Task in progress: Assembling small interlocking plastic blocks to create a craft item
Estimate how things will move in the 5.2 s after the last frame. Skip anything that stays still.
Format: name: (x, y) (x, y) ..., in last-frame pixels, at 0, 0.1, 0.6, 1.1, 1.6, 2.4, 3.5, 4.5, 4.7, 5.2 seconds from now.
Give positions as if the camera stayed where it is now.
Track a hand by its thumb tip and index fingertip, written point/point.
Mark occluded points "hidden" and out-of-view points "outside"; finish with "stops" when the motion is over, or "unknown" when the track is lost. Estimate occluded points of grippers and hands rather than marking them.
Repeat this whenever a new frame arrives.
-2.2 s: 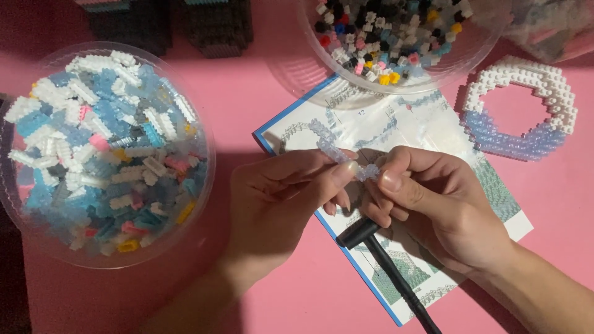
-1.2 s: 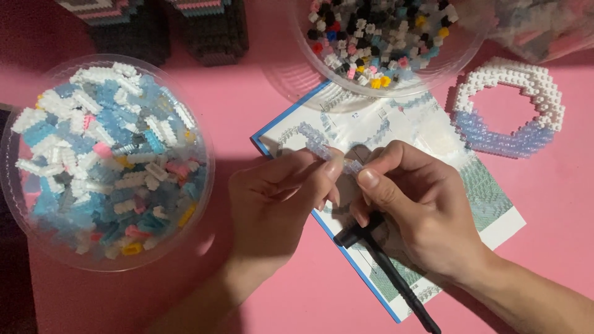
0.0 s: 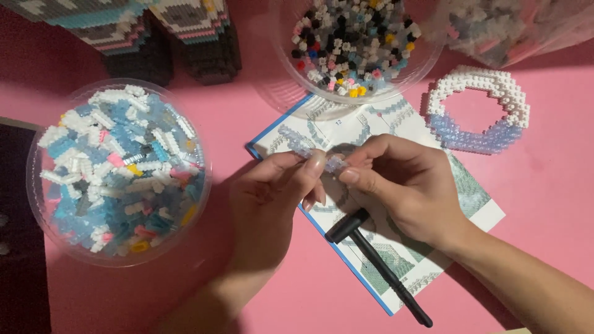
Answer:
translucent light-blue block strip: (311, 152) (312, 155) (330, 185) (339, 193) (334, 197) (327, 194) (327, 187) (340, 170) stops
left hand: (316, 159)/(320, 187) (316, 161)/(320, 187) (334, 197)/(337, 186) (345, 204)/(344, 196) (344, 191)/(349, 230) (336, 187)/(346, 228) (343, 187)/(354, 191) (317, 165)/(330, 194) stops
right hand: (345, 176)/(351, 172) (342, 181)/(353, 162) (353, 197)/(356, 170) (362, 200)/(367, 177) (357, 204)/(358, 180) (351, 200)/(354, 176) (349, 197)/(354, 172) (356, 179)/(367, 157) stops

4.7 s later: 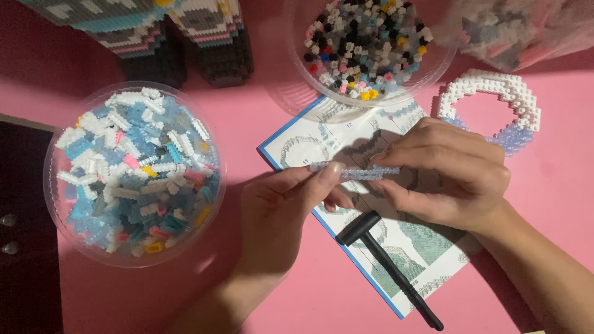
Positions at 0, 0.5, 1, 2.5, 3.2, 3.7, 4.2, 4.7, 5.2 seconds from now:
translucent light-blue block strip: (355, 173) (353, 174) (352, 175) (346, 167) (355, 162) (361, 164) (364, 163) (356, 176) (356, 180)
left hand: (333, 167)/(346, 198) (333, 171)/(344, 200) (327, 166)/(341, 199) (310, 157)/(336, 186) (316, 154)/(337, 183) (316, 153)/(336, 183) (351, 186)/(340, 150) (344, 189)/(337, 170) (339, 187)/(336, 176)
right hand: (372, 184)/(382, 160) (371, 184)/(379, 162) (371, 186)/(379, 161) (373, 173)/(382, 154) (383, 170)/(392, 160) (382, 176)/(391, 159) (384, 175)/(392, 158) (377, 186)/(382, 169) (376, 186)/(377, 171)

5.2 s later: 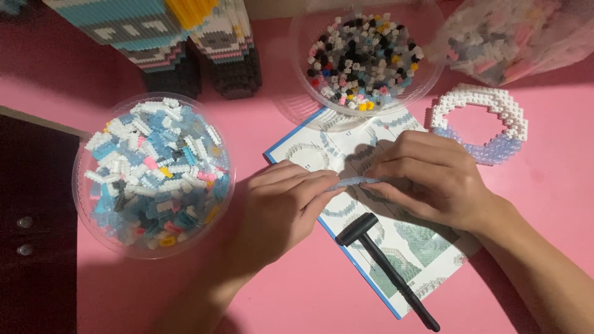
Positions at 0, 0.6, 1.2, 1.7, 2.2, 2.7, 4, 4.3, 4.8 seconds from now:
translucent light-blue block strip: (354, 182) (356, 181) (357, 187) (355, 180) (350, 177) (357, 173) (335, 173) (337, 170) (342, 173)
left hand: (338, 189)/(335, 178) (340, 191)/(337, 178) (343, 200)/(338, 181) (345, 193)/(336, 177) (343, 185)/(339, 168) (332, 176)/(335, 176) (317, 164)/(327, 173) (317, 165)/(329, 167) (312, 169)/(322, 167)
right hand: (372, 187)/(373, 175) (367, 189)/(370, 172) (366, 192)/(368, 179) (368, 188)/(370, 174) (371, 189)/(369, 166) (381, 171)/(384, 186) (405, 193)/(349, 175) (407, 192)/(351, 171) (385, 173)/(365, 163)

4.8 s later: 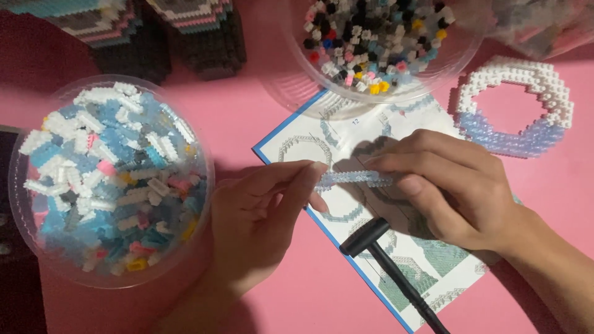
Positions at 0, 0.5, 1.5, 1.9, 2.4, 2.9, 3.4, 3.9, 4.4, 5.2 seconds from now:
translucent light-blue block strip: (351, 178) (349, 175) (349, 180) (350, 180) (339, 183) (337, 182) (352, 177) (352, 173) (352, 174) (355, 180)
left hand: (313, 173)/(325, 170) (313, 172)/(324, 175) (316, 176)/(327, 176) (318, 176)/(327, 178) (321, 176)/(331, 182) (320, 175)/(331, 181) (319, 174)/(330, 180) (315, 173)/(325, 172) (316, 170)/(326, 166) (304, 166)/(322, 153)
right hand: (407, 180)/(378, 163) (453, 182)/(385, 163) (461, 210)/(371, 172) (460, 213)/(370, 171) (450, 226)/(357, 178) (446, 226)/(354, 178) (427, 204)/(364, 160) (392, 170)/(380, 169) (390, 173)/(389, 179) (386, 189)/(391, 173)

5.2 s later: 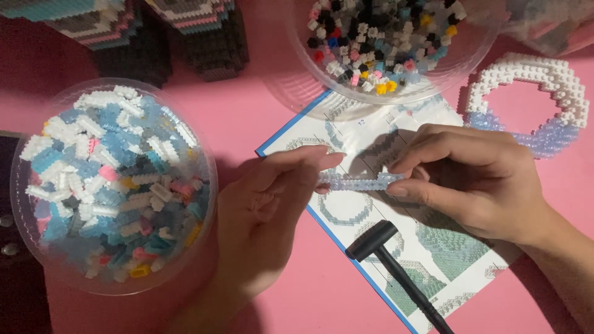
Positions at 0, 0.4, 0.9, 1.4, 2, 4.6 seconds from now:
translucent light-blue block strip: (360, 183) (361, 181) (360, 182) (359, 185) (352, 185) (415, 319)
left hand: (307, 170)/(326, 156) (321, 176)/(327, 162) (323, 178)/(328, 160) (344, 198)/(337, 166) (343, 194)/(338, 167) outside

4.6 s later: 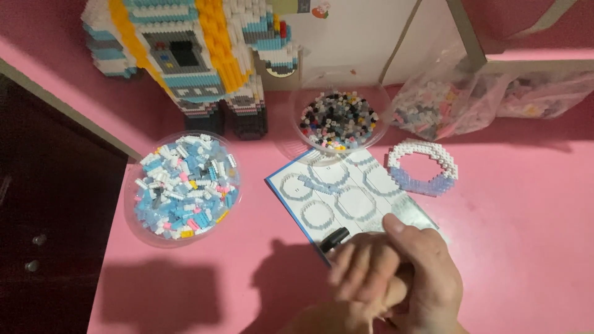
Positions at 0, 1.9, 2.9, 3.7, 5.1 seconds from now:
translucent light-blue block strip: (318, 186) (318, 186) (320, 177) (297, 178) (296, 184)
left hand: (402, 273)/(408, 268) (312, 231)/(366, 281) (302, 200)/(310, 231) (311, 180)/(323, 190) (312, 186)/(326, 194)
right hand: (392, 218)/(362, 292) (310, 252)/(340, 257) (339, 184)/(340, 173) (347, 169)/(346, 174) (345, 122)/(349, 127)

